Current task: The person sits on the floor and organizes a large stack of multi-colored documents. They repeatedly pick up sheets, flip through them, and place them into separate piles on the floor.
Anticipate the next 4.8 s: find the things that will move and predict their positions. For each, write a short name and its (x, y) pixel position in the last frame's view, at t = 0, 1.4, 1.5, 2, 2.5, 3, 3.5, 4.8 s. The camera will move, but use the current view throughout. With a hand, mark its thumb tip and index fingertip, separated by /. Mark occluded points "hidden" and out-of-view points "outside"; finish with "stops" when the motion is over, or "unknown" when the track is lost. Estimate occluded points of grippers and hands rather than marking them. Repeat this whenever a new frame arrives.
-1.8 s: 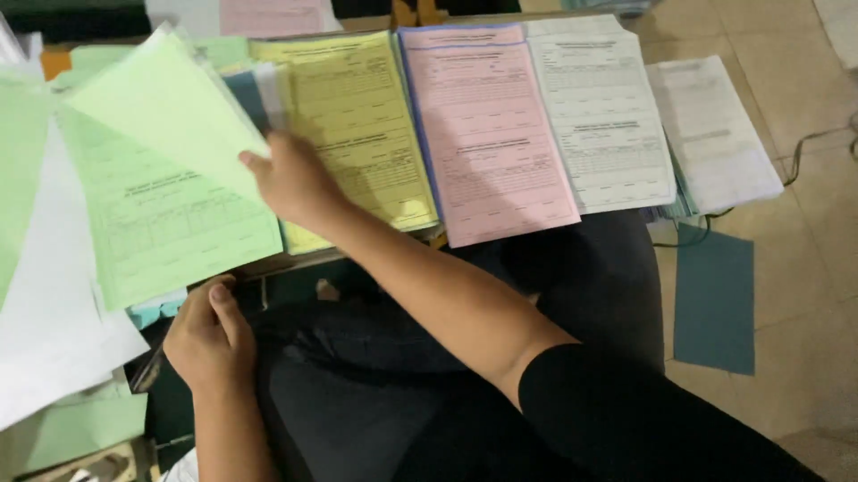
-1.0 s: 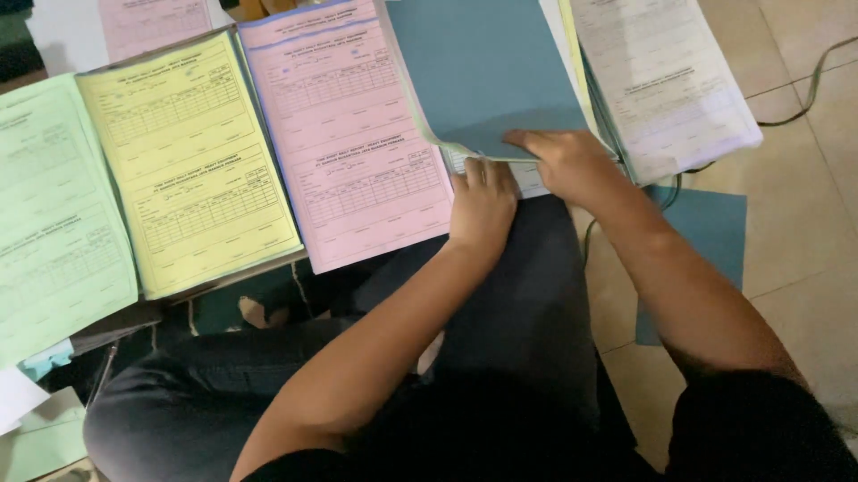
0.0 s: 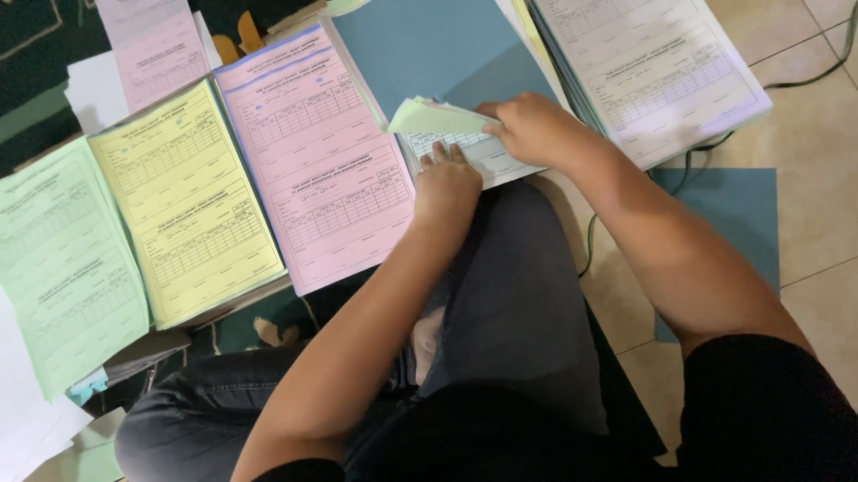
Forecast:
bundle of multi-colored forms with blue cover sheet: (436, 64) (464, 86) (462, 91) (461, 60) (299, 163) (306, 162) (333, 141) (166, 199)
left hand: (460, 179)/(452, 146) (449, 200)/(454, 204) (461, 194)/(462, 201) (422, 194)/(417, 169) (322, 277)/(319, 273) (328, 257)/(332, 257) (249, 270)/(234, 263) (233, 279)/(227, 270)
right hand: (494, 125)/(478, 114) (523, 166)/(490, 152) (516, 172)/(491, 155) (531, 157)/(520, 140) (365, 229)/(335, 221) (378, 232)/(364, 219) (409, 206)/(433, 188) (241, 256)/(255, 250)

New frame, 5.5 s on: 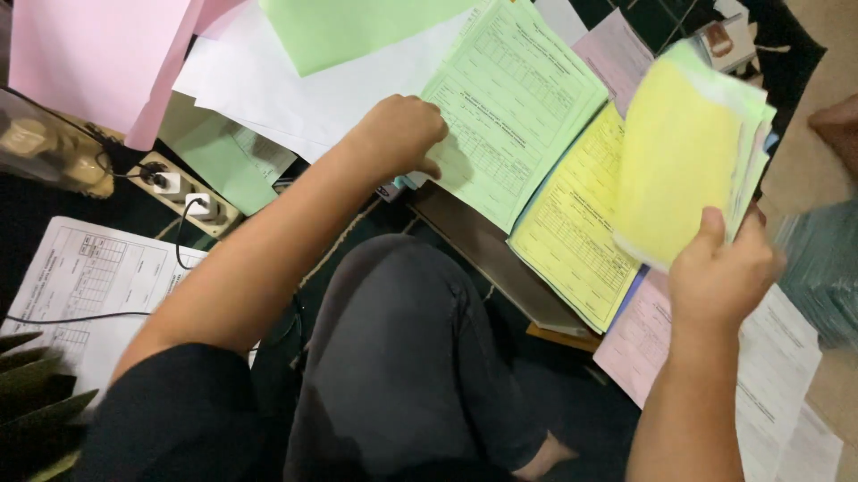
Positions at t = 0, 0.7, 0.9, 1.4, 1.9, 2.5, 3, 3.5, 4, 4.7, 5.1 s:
bundle of multi-colored forms with blue cover sheet: (694, 154) (527, 98) (526, 101) (549, 109) (548, 109) (547, 103) (551, 104) (591, 133) outside (765, 372) (761, 369)
left hand: (430, 176)/(422, 143) (428, 153)/(418, 158) (444, 137)/(443, 149) (424, 153)/(425, 145) (426, 156)/(431, 139) (424, 163)/(432, 143) (426, 151)/(430, 144) (550, 331)/(572, 310) (690, 432)/(693, 415) (676, 393)/(665, 400) (665, 407)/(661, 398)
right hand: (719, 219)/(736, 206) (492, 176)/(492, 164) (485, 183)/(487, 168) (495, 174)/(502, 174) (500, 179)/(506, 181) (494, 173)/(505, 167) (497, 174)/(508, 167) (606, 196)/(605, 202) outside (718, 444)/(726, 417) (717, 445)/(727, 417)

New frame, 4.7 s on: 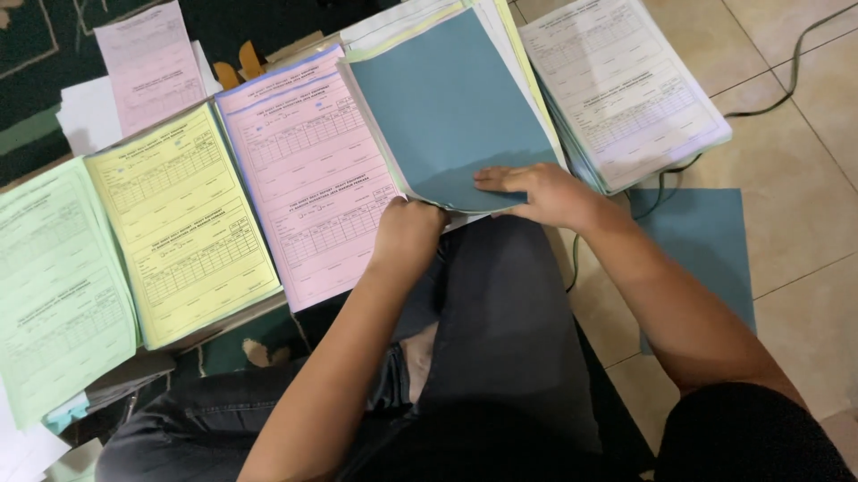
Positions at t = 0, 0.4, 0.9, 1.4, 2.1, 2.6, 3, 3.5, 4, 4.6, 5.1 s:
bundle of multi-colored forms with blue cover sheet: (453, 114) (452, 113) (447, 89) (284, 168) (298, 161) (284, 175) (318, 132) (116, 210) (133, 214) (128, 215) (121, 223)
left hand: (427, 220)/(432, 231) (442, 233)/(435, 229) (430, 210)/(425, 194) (324, 300)/(310, 273) (333, 276)/(322, 268) (300, 278)/(298, 279) (221, 292)/(199, 277) (207, 313)/(195, 305) (211, 303)/(203, 296) (199, 298)/(199, 296) (190, 306)/(190, 306)
right hand: (493, 210)/(475, 184) (494, 211)/(476, 184) (513, 177)/(485, 160) (356, 231)/(326, 222) (357, 235)/(365, 215) (366, 250)/(360, 224) (393, 177)/(404, 170) (200, 259)/(189, 248) (216, 282)/(209, 264) (230, 302)/(210, 263) (225, 308)/(206, 267)

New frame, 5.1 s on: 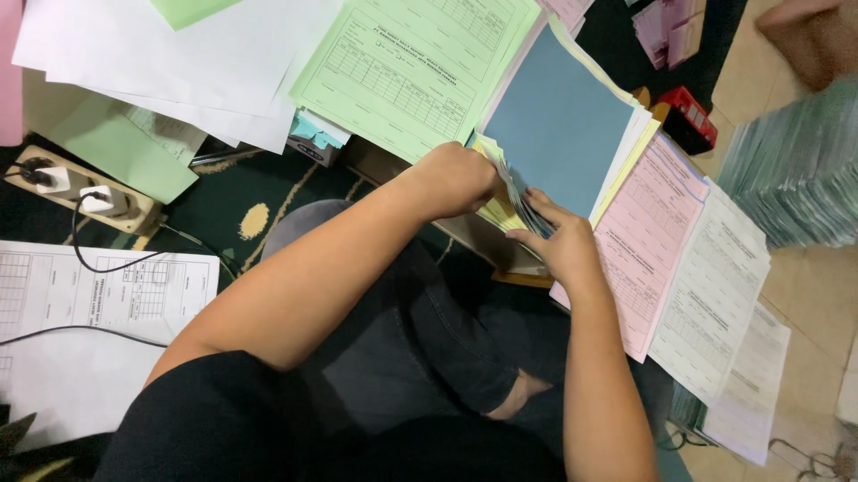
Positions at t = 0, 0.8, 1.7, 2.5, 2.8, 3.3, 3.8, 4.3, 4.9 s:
bundle of multi-colored forms with blue cover sheet: (563, 126) (568, 124) (576, 128) (462, 19) (461, 31) (475, 51) (818, 301) (717, 314) (698, 321)
left hand: (483, 199)/(474, 195) (484, 204)/(482, 198) (518, 183)/(515, 185) (359, 145)/(369, 113) (364, 122)/(362, 117) (424, 85)/(437, 71) (652, 362)/(673, 351) (627, 351)/(627, 348) (614, 342)/(603, 346)
right hand: (507, 234)/(527, 197) (513, 230)/(528, 196) (522, 220)/(536, 223) (450, 109)/(449, 103) (434, 130)/(434, 123) (441, 118)/(446, 125) outside (702, 381)/(700, 359) (666, 380)/(663, 362)

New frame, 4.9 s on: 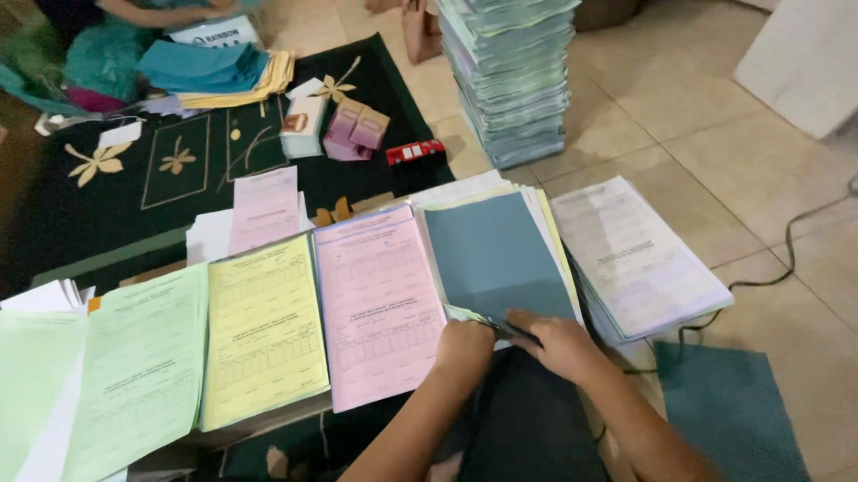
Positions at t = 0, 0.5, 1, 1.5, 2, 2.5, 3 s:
bundle of multi-colored forms with blue cover sheet: (500, 257) (490, 260) (493, 270) (486, 268) (487, 270) (490, 270) (485, 261)
left hand: (478, 340)/(479, 350) (473, 345)/(473, 352) (467, 352)/(465, 356) (475, 359)/(466, 354) (470, 355)/(466, 348) (466, 354)/(470, 356) (478, 325)/(474, 337)
right hand: (515, 336)/(506, 320) (515, 341)/(510, 330) (521, 349)/(507, 322) (508, 351)/(505, 321) (505, 353)/(501, 326) (516, 350)/(504, 323) (522, 332)/(532, 342)

